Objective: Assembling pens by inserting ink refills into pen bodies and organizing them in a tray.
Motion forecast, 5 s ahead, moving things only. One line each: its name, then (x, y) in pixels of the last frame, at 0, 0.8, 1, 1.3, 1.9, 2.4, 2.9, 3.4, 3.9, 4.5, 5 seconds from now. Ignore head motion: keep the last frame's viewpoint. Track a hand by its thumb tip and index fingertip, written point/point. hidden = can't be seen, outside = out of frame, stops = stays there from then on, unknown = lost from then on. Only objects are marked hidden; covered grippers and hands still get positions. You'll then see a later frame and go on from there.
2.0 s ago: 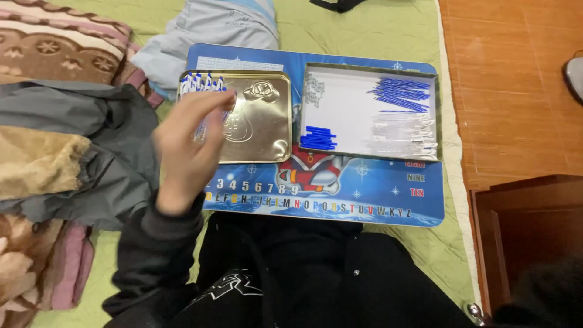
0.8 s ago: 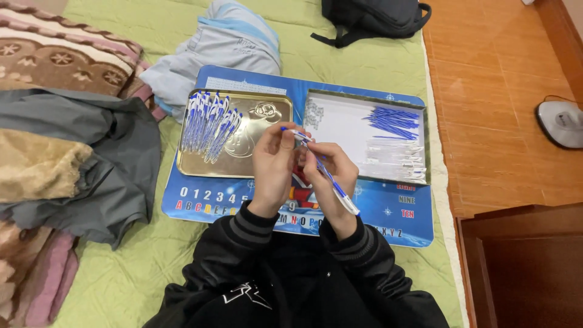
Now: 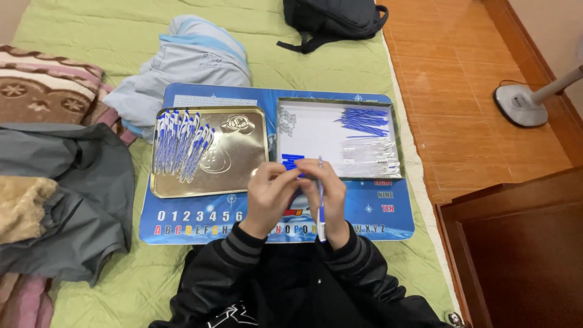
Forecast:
blue and white ballpoint pen: (322, 202) (332, 194) (362, 175) (323, 191) (333, 167) (379, 110) (326, 109) (303, 122) (352, 133) (391, 156) (387, 155)
clear pen body with white clip: (299, 177) (277, 171) (272, 170) (253, 166) (310, 137) (365, 63) (303, 93) (293, 97) (341, 113) (373, 141) (368, 141)
blue pen plunger: (297, 171) (297, 174) (318, 143) (295, 173) hidden hidden hidden hidden hidden hidden hidden
blue ink refill: hidden hidden hidden hidden hidden (300, 140) (268, 147) (263, 149) (347, 122) hidden hidden
left hand: (296, 175)/(297, 168) (293, 173)/(293, 169) (282, 162)/(281, 159) (263, 157)/(261, 152) (290, 165)/(290, 156) (292, 168)/(293, 160) (272, 167)/(272, 160) (268, 167)/(269, 160) (281, 170)/(282, 156) (217, 154)/(221, 148) (207, 159)/(202, 152)
right hand: (307, 175)/(301, 164) (298, 171)/(298, 172) (324, 148)/(323, 147) (304, 176)/(299, 170) (306, 140)/(291, 138) (346, 79)/(335, 78) (299, 107)/(301, 108) (292, 111)/(291, 114) (341, 118)/(341, 116) (374, 147)/(374, 143) (375, 143)/(375, 138)

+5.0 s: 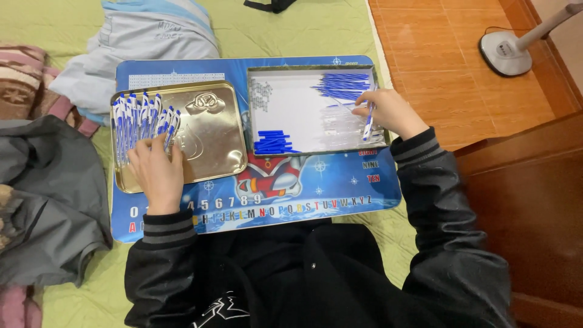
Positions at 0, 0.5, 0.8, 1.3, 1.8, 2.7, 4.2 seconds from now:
blue and white ballpoint pen: (369, 122) (365, 128) (366, 127) (353, 133) (300, 162) (300, 168) (285, 171)
clear pen body with white clip: hidden hidden (173, 138) (158, 133) (261, 163) (255, 124) (212, 149)
blue pen plunger: hidden hidden hidden hidden hidden (218, 137) (266, 153)
left hand: (173, 145)/(167, 139) (169, 150)/(162, 139) (174, 152)/(163, 141) (160, 159)/(157, 140) (259, 168)/(267, 153) (243, 133)/(235, 123) (215, 148)/(200, 130)
right hand: (356, 110)/(356, 105) (354, 119)/(353, 114) (355, 118)/(351, 113) (333, 121)/(328, 112) (263, 158)/(259, 155) (257, 137)/(253, 129) (263, 158)/(263, 153)

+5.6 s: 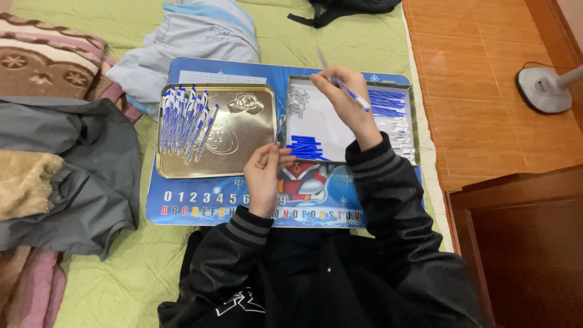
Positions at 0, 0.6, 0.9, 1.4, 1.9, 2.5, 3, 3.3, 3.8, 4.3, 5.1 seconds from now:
blue and white ballpoint pen: (351, 93) (327, 96) (314, 164) (375, 119) (394, 147) (395, 142) (376, 169) (377, 168) (356, 178) (368, 190) (343, 180)
clear pen body with white clip: (326, 69) (310, 70) (295, 137) (349, 134) (388, 132) hidden hidden hidden hidden hidden hidden
clear pen body with white clip: (207, 133) (207, 133) (207, 133) (207, 133) (207, 133) (207, 133) (211, 126) (217, 131) (308, 163) (292, 163) (293, 147)
blue pen plunger: hidden hidden hidden hidden hidden hidden hidden hidden (320, 154) (281, 143) (269, 148)
blue ink refill: (278, 130) (261, 132) (277, 134) (369, 96) hidden hidden hidden hidden hidden hidden hidden
left hand: (275, 147)/(280, 144) (269, 148)/(276, 146) (287, 151)/(289, 147) (282, 151)/(287, 138) (285, 152)/(290, 139) (254, 141)/(258, 131) (226, 142)/(219, 132) (221, 143)/(212, 132) (292, 171)/(306, 153) (289, 157)/(293, 145) (292, 149)/(290, 138)
right hand: (312, 79)/(314, 81) (301, 81)/(302, 83) (282, 138)/(280, 133) (375, 101)/(375, 96) (383, 135)/(385, 132) (384, 123)/(382, 116) (356, 133)/(337, 145) (359, 131)/(339, 142) (336, 145)/(323, 147) (340, 149)/(314, 146) (298, 153)/(298, 146)

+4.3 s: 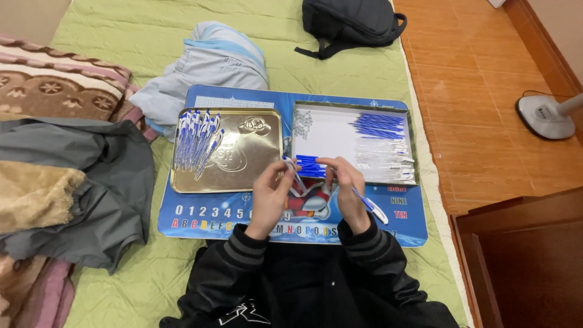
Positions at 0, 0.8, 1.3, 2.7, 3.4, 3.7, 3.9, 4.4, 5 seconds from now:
blue and white ballpoint pen: (366, 202) (341, 191) (332, 201) (323, 196) (333, 169) (378, 126) (353, 145) (334, 109) (318, 112)
clear pen body with white clip: (295, 176) (296, 159) (298, 169) (269, 167) (306, 131) (354, 84) (329, 112) (317, 100) (305, 103)
blue pen plunger: (285, 159) (274, 161) (313, 167) (302, 173) hidden hidden hidden hidden hidden
blue ink refill: hidden hidden hidden hidden (299, 159) (300, 146) (295, 147) (277, 145) (271, 147)
left hand: (293, 171)/(296, 160) (295, 162)/(293, 153) (304, 169)/(301, 159) (265, 163)/(255, 142) (295, 168)/(298, 163) (297, 169)/(299, 163) (293, 167)/(296, 161) (280, 162)/(282, 157) (277, 164)/(281, 160)
right hand: (339, 164)/(315, 161) (300, 166)/(300, 160) (304, 164)/(299, 156) (301, 174)/(301, 173) (303, 134)/(297, 132) (342, 93)/(335, 95) (323, 123)/(316, 124) (312, 107)/(315, 109) (300, 112)/(305, 121)

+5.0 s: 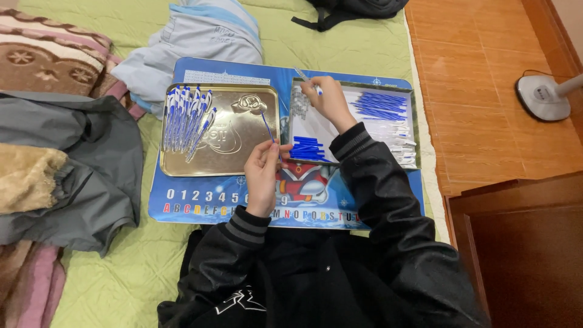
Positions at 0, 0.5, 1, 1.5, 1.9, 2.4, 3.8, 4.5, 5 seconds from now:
blue and white ballpoint pen: (319, 89) (350, 138) (345, 176) (387, 128) (396, 131) (383, 138) (375, 167) (362, 180) (352, 169)
clear pen body with white clip: (305, 78) (320, 118) (320, 156) hidden hidden hidden hidden hidden hidden
clear pen body with white clip: (200, 135) (200, 135) (200, 135) (200, 135) hidden hidden (300, 165) (292, 155) (291, 141)
blue pen plunger: hidden hidden hidden hidden hidden hidden (309, 149) (286, 140) (263, 132)
blue ink refill: (268, 127) (298, 134) (306, 157) (379, 107) hidden hidden hidden hidden hidden
left hand: (275, 145)/(279, 141) (294, 148)/(292, 133) (293, 157)/(303, 149) (261, 143)/(265, 125) (225, 132)/(227, 121) (206, 131)/(199, 131) (305, 171)/(304, 154) (297, 159)/(293, 143) (289, 143)/(284, 128)
right hand: (299, 88)/(304, 98) (306, 123)/(300, 118) (311, 158)/(301, 153) (385, 117)/(384, 110) (391, 122)/(388, 114) (374, 118)/(369, 108) (345, 151)/(318, 169) (328, 155)/(324, 151) (309, 153)/(307, 147)

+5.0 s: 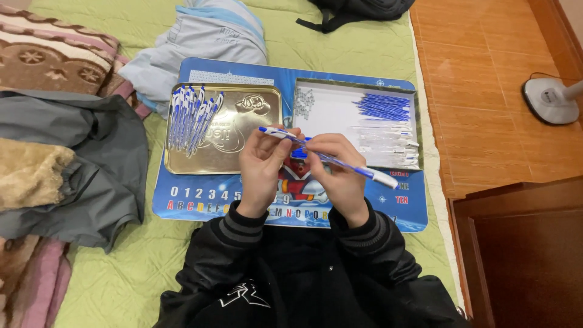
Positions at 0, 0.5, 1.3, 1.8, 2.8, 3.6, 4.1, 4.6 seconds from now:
blue and white ballpoint pen: (351, 167) (340, 170) (337, 192) (316, 178) (329, 163) (339, 130) (330, 90) (319, 89)
clear pen body with white clip: (290, 138) (293, 143) (295, 156) (265, 141) (309, 125) (306, 96) (310, 82) (302, 79)
blue pen plunger: (263, 129) (268, 146) (310, 155) (303, 152) hidden hidden hidden hidden
blue ink refill: hidden hidden hidden hidden (292, 143) (295, 131) (281, 129) (278, 129)
left hand: (289, 141)/(284, 126) (296, 147)/(287, 140) (303, 156)/(301, 147) (266, 143)/(266, 135) (290, 148)/(292, 141) (292, 149)/(297, 141) (279, 147)/(285, 139) (279, 148)/(286, 142)
right hand: (308, 150)/(306, 144) (300, 147)/(298, 141) (304, 155)/(302, 146) (300, 155)/(301, 152) (303, 131)/(294, 126) (306, 106)/(303, 111) (306, 90)/(309, 93) (297, 92)/(300, 98)

